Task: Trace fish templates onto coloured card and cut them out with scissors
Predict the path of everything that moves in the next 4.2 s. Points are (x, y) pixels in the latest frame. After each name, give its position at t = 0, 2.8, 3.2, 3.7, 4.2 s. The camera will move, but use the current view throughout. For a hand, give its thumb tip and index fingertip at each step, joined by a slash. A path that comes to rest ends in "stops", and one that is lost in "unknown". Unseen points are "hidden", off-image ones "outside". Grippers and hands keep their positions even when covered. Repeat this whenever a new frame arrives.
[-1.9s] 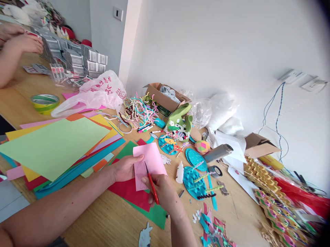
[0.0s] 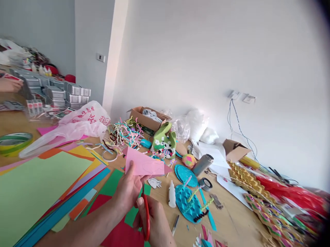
large pink card sheet: (138, 163) (146, 169) (146, 171) stops
left hand: (135, 159)/(144, 155) (143, 168)/(140, 192) (148, 169)/(150, 184) (147, 169)/(152, 183) (147, 172)/(154, 193)
right hand: (138, 196)/(134, 216) (141, 191)/(141, 213) (144, 190)/(139, 210) (144, 190)/(138, 210) (145, 188)/(138, 207)

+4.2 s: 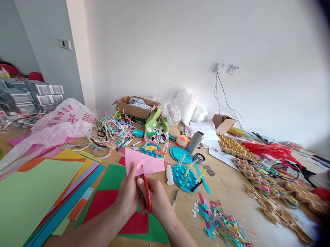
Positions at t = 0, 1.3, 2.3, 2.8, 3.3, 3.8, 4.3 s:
red-handled scissors: (146, 187) (146, 187) (180, 186) (191, 172) (179, 181) (163, 206) (161, 207)
large pink card sheet: (138, 161) (138, 162) (135, 154) (126, 152) (111, 201) (106, 212) (108, 208)
small pink card rectangle: (154, 165) (155, 167) (156, 219) (156, 219) (156, 219) (156, 219) (152, 218)
left hand: (138, 161)/(148, 179) (137, 164)/(141, 186) (127, 151)/(140, 151) (106, 146)/(111, 134) (85, 182)/(93, 172) (84, 204)/(83, 201) (81, 209)/(79, 214)
right hand: (137, 177)/(135, 194) (136, 177)/(134, 192) (168, 178)/(170, 192) (181, 164)/(178, 175) (171, 181)/(175, 181) (166, 212)/(164, 209) (167, 217)/(164, 211)

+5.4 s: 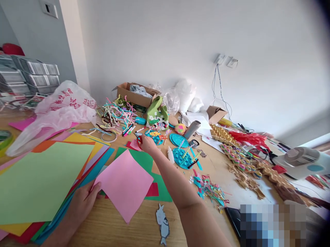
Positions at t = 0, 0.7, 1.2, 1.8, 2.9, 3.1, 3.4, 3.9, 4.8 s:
red-handled scissors: (139, 139) (145, 142) (153, 145) (173, 145) (194, 148) (180, 170) (167, 191) (165, 180) (158, 175)
large pink card sheet: (126, 183) (125, 182) (128, 164) (153, 166) (137, 168) (131, 164) (135, 163) (138, 176) (136, 173)
left hand: (103, 182)/(104, 187) (99, 184)/(99, 197) (92, 178)/(95, 173) (119, 179)/(125, 174) (121, 158)/(118, 154) (118, 161)/(115, 156) (123, 156)/(122, 151) (120, 175)/(115, 165) (115, 179)/(114, 173)

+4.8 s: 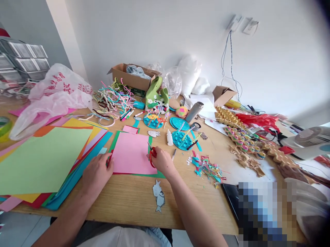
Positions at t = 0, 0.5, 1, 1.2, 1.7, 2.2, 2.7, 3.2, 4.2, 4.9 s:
red-handled scissors: (152, 154) (175, 181) (187, 193) (197, 194) stops
white paper fish template: (157, 189) (157, 189) (157, 189) (156, 187) (167, 188) (168, 186) (166, 190) (164, 190) hidden (155, 136)
small stack of paper fish templates: (160, 200) (160, 200) (160, 200) (159, 203) (168, 192) (168, 190) (166, 193) (162, 192) (155, 193) (155, 193)
left hand: (112, 159)/(112, 155) (116, 163)/(122, 157) (117, 165)/(123, 161) (118, 166)/(124, 162) (118, 167)/(124, 163) (118, 165)/(124, 162) (118, 166)/(125, 163) stops
right hand: (150, 154)/(153, 155) (175, 180)/(174, 183) (188, 197)/(184, 196) (160, 211)/(156, 189) (169, 198)/(166, 188) (167, 195)/(166, 184) (165, 199)/(162, 184) (166, 194)/(164, 195) (156, 177)/(154, 169) (157, 141)/(153, 139)

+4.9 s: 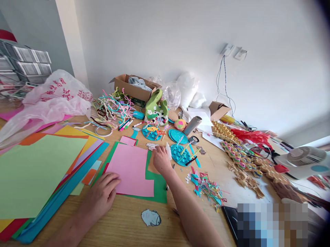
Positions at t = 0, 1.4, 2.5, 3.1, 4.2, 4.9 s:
small stack of paper fish templates: (151, 218) (151, 216) (165, 184) (161, 163) (161, 166) (146, 220)
right hand: (155, 155)/(152, 151) (152, 215)/(155, 198) (163, 185)/(165, 186) (162, 165)/(161, 161) (163, 165)/(160, 163) (153, 211)/(145, 209)

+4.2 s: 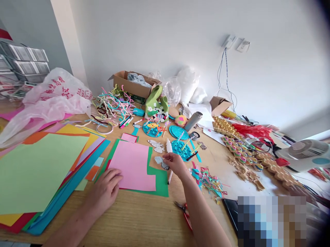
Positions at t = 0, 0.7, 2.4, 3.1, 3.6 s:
small stack of paper fish templates: (162, 162) (148, 212) hidden hidden (150, 211)
right hand: (164, 161)/(161, 158) (155, 205)/(147, 203) (132, 127)/(134, 123) (134, 125)/(135, 121) (130, 120)/(126, 118)

